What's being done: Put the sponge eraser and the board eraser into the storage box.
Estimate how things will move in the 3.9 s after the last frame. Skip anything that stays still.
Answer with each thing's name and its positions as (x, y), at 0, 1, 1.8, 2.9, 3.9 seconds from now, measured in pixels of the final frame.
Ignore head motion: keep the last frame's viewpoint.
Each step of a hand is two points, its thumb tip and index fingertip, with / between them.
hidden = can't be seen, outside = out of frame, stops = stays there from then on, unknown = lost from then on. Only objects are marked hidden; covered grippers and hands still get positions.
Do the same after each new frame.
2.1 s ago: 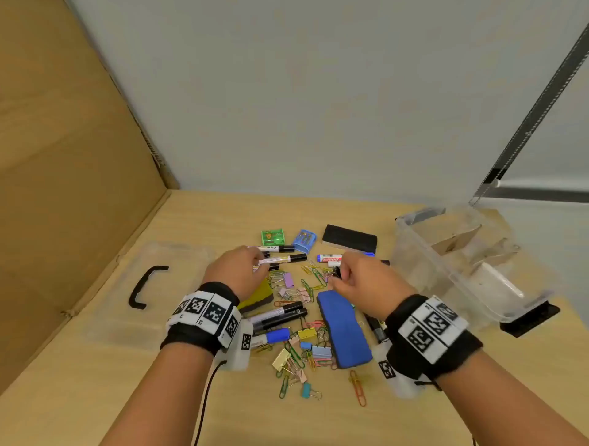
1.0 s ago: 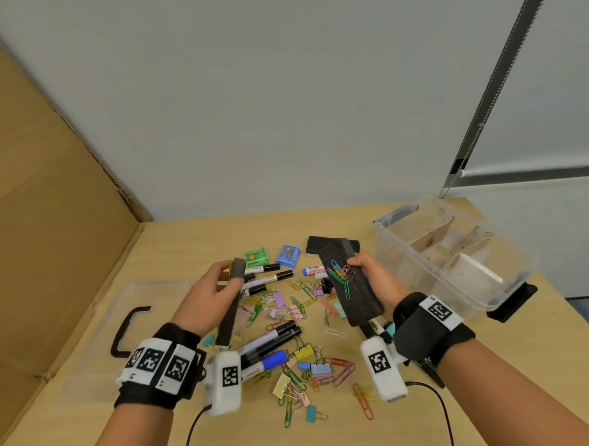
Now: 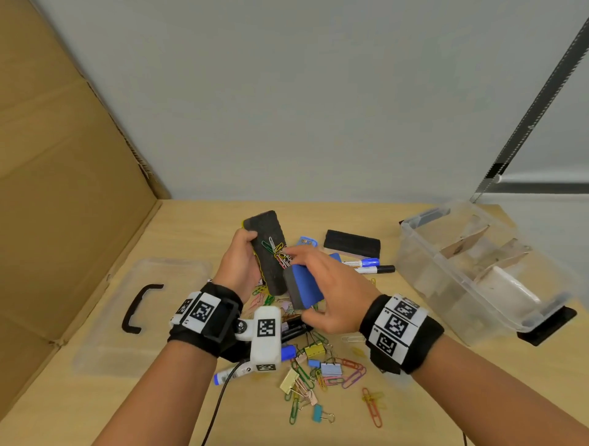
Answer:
blue sponge eraser: (308, 283) (311, 301) (308, 292) (322, 249) (297, 253)
left hand: (256, 233)/(273, 230) (257, 235)/(267, 219) (268, 219)/(280, 213) (258, 228)/(272, 232) (276, 219)/(294, 228)
right hand: (300, 309)/(290, 265) (304, 332)/(294, 296) (303, 319)/(293, 277) (321, 231)/(316, 223) (317, 243)/(316, 235)

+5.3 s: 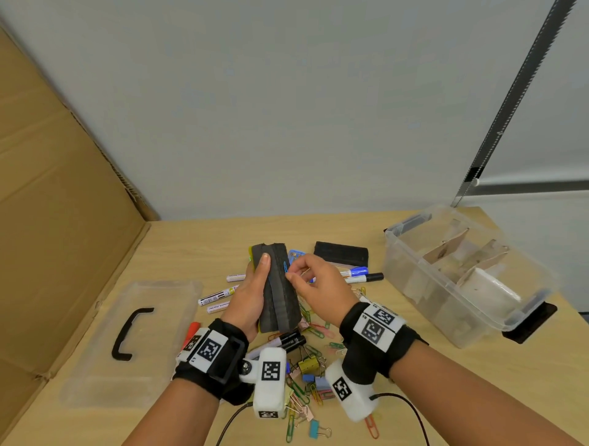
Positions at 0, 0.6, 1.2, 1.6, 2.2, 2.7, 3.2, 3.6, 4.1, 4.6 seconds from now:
yellow sponge eraser: (265, 288) (237, 292) (231, 302) (239, 300) (263, 296) (254, 309) (278, 305) (360, 264) (351, 260) (346, 265)
blue sponge eraser: (283, 287) (251, 285) (239, 285) (254, 290) (292, 291) (275, 300) (308, 296) (503, 242) (577, 182) (535, 171)
black board eraser: (341, 254) (341, 254) (326, 248) (333, 233) (427, 224) (408, 241) (401, 263) hidden hidden hidden
left hand: (271, 258)/(277, 257) (247, 263)/(243, 260) (239, 273)/(237, 272) (248, 273)/(244, 269) (274, 266)/(268, 261) (264, 278)/(265, 273) (290, 280)/(283, 261) (383, 266)/(365, 225) (367, 251)/(358, 227) (368, 253)/(338, 225)
right hand: (288, 272)/(289, 272) (327, 290)/(322, 300) (339, 258)/(360, 255) (354, 232)/(355, 222) (427, 205)/(433, 206) (405, 251)/(418, 235) (390, 215)/(385, 221) (386, 226)/(376, 234) (437, 192)/(416, 174) (440, 183)/(424, 170)

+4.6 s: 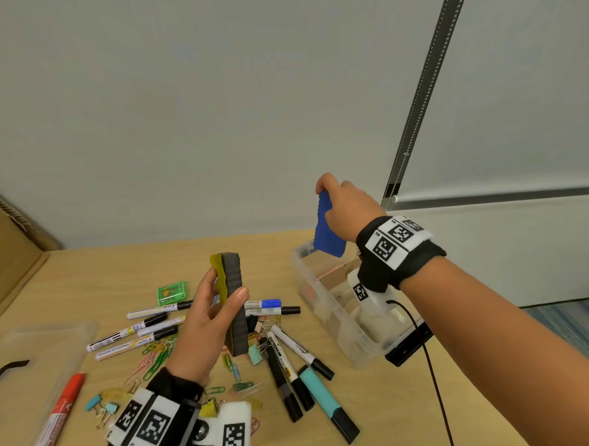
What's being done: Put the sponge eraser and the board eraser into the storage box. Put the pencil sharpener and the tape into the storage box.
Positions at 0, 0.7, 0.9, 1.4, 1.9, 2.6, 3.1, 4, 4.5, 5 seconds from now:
yellow sponge eraser: (230, 303) (218, 304) (218, 308) (314, 243) (331, 249) (324, 267) stops
blue sponge eraser: (329, 225) (327, 269) (325, 277) (325, 277) (325, 277) (325, 277) (325, 277) (325, 277) (325, 277) hidden
blue pencil sharpener: (208, 290) (208, 290) (208, 290) (208, 290) (208, 290) (208, 290) (208, 290) (205, 288) (206, 279) (311, 240)
left hand: (243, 292)/(226, 258) (230, 298)/(212, 257) (229, 306)/(209, 266) (328, 260)/(301, 216) (319, 267)/(305, 240) (318, 268)/(305, 242) (311, 270)/(300, 237) (168, 299)/(172, 281) (170, 305)/(166, 286) (179, 306)/(173, 280)
right hand: (336, 209)/(321, 195) (336, 262)/(341, 248) (334, 252)/(342, 242) (315, 228)/(315, 221) (341, 232)/(345, 226) (347, 273)/(356, 239) (314, 248)/(313, 241) (201, 296)/(213, 274) (201, 291)/(215, 286) (309, 253)/(322, 250)

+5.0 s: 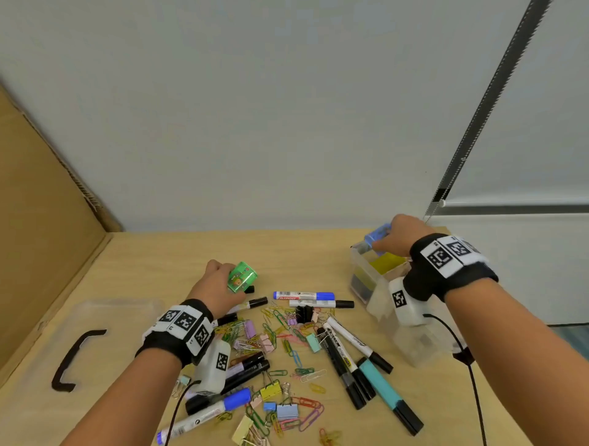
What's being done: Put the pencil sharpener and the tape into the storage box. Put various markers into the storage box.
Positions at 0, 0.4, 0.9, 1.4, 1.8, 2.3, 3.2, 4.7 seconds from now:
blue pencil sharpener: (376, 236) (378, 250) (380, 267) stops
green pencil sharpener: (242, 277) (255, 282) (276, 276) (401, 232) (395, 255) stops
blue-capped and black-capped white markers: (311, 300) (311, 300) (311, 300) (311, 300) (311, 300) (311, 300) (311, 300) (291, 268)
pair of black-capped white markers: (245, 302) (245, 302) (245, 302) (245, 302) (245, 302) (245, 302) hidden (234, 293)
left hand: (244, 291)/(235, 266) (257, 296)/(250, 268) (282, 292)/(271, 258) (384, 256)/(370, 228) (381, 264)/(366, 239) (379, 265)/(366, 240) (267, 282)/(274, 283) (226, 291)/(235, 285)
right hand: (374, 249)/(390, 246) (390, 286)/(381, 274) (371, 237)/(378, 237) (411, 228)/(406, 220) (403, 251)/(409, 249) (392, 261)/(393, 242) (351, 266)/(339, 263) (307, 281)/(305, 276)

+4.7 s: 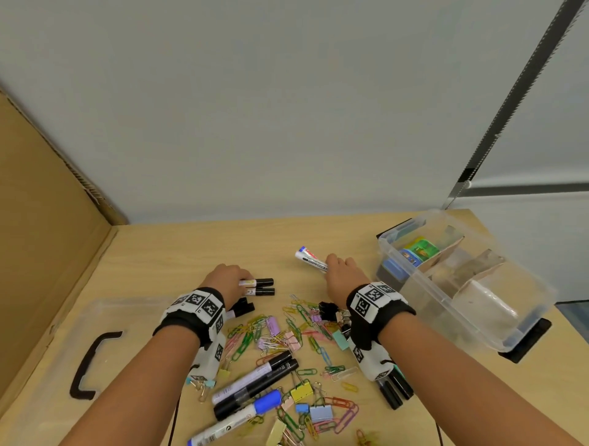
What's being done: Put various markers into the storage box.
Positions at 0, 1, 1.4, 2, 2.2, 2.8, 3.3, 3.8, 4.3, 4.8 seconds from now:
blue-capped and black-capped white markers: (313, 260) (443, 269) (447, 283) hidden hidden hidden hidden hidden hidden hidden
pair of black-capped white markers: (252, 287) (291, 266) (317, 285) (456, 267) (455, 268) (437, 280) stops
teal highlighter and white marker: (413, 375) (413, 375) (413, 375) (413, 375) (413, 375) (413, 375) (403, 362) (404, 360) (383, 332) (405, 290)
gray and white markers with black caps: (394, 387) (394, 387) (394, 387) (394, 387) (394, 387) (394, 387) (391, 377) (384, 376) (383, 377) (385, 367)
left hand: (244, 285)/(252, 278) (291, 279)/(287, 272) (325, 296)/(318, 286) (460, 278)/(457, 257) (453, 271)/(446, 269) (413, 288)/(423, 286) (361, 353)/(386, 338) (357, 348)/(377, 342) (357, 347)/(376, 338) (368, 349)/(382, 340)
right hand: (331, 273)/(327, 268) (465, 263)/(453, 257) (464, 259)/(440, 262) (510, 275)/(510, 254) (515, 276)/(510, 256) (510, 280)/(512, 251) (419, 367)/(413, 356) (411, 383)/(412, 358) (403, 346)/(394, 326) (417, 305)/(412, 295)

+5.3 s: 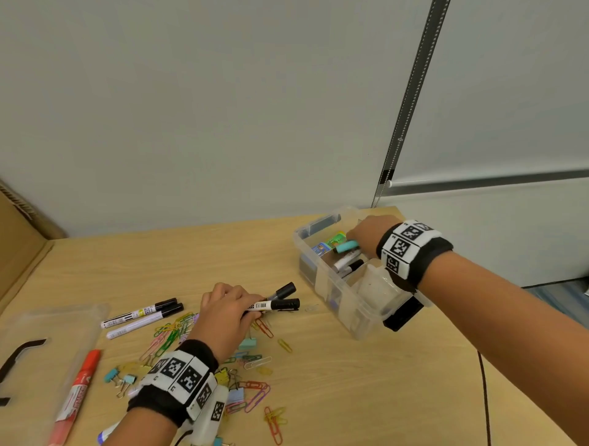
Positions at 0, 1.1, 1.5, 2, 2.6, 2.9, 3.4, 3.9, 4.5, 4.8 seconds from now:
teal highlighter and white marker: (348, 250) (347, 270) stops
gray and white markers with black caps: (272, 302) (279, 279) (359, 247) (359, 261) (358, 264) (358, 266) (358, 266) (358, 266) hidden hidden
pair of black-capped white markers: (143, 317) (143, 317) (143, 317) (143, 317) (143, 317) (143, 317) (153, 312) (155, 309) (179, 274) (216, 271)
black and lavender markers: (168, 377) (168, 377) (168, 377) (168, 377) (168, 377) (168, 377) (156, 382) (158, 359) (262, 258) (353, 245)
left hand: (260, 306)/(269, 293) (277, 299)/(277, 274) (340, 265)/(345, 241) (345, 264)/(345, 265) (252, 286)/(259, 278) (140, 325)/(148, 313) (134, 326)/(139, 304) (142, 323)/(138, 318) (167, 294)/(170, 293) (206, 289)/(206, 284)
right hand: (360, 250)/(354, 244) (386, 254)/(391, 238) (391, 254)/(395, 237) (392, 255)/(396, 236) (365, 255)/(370, 229) (262, 298)/(258, 292) (190, 364)/(177, 352) (192, 358)/(182, 336) (288, 264)/(281, 262) (374, 241)/(369, 243)

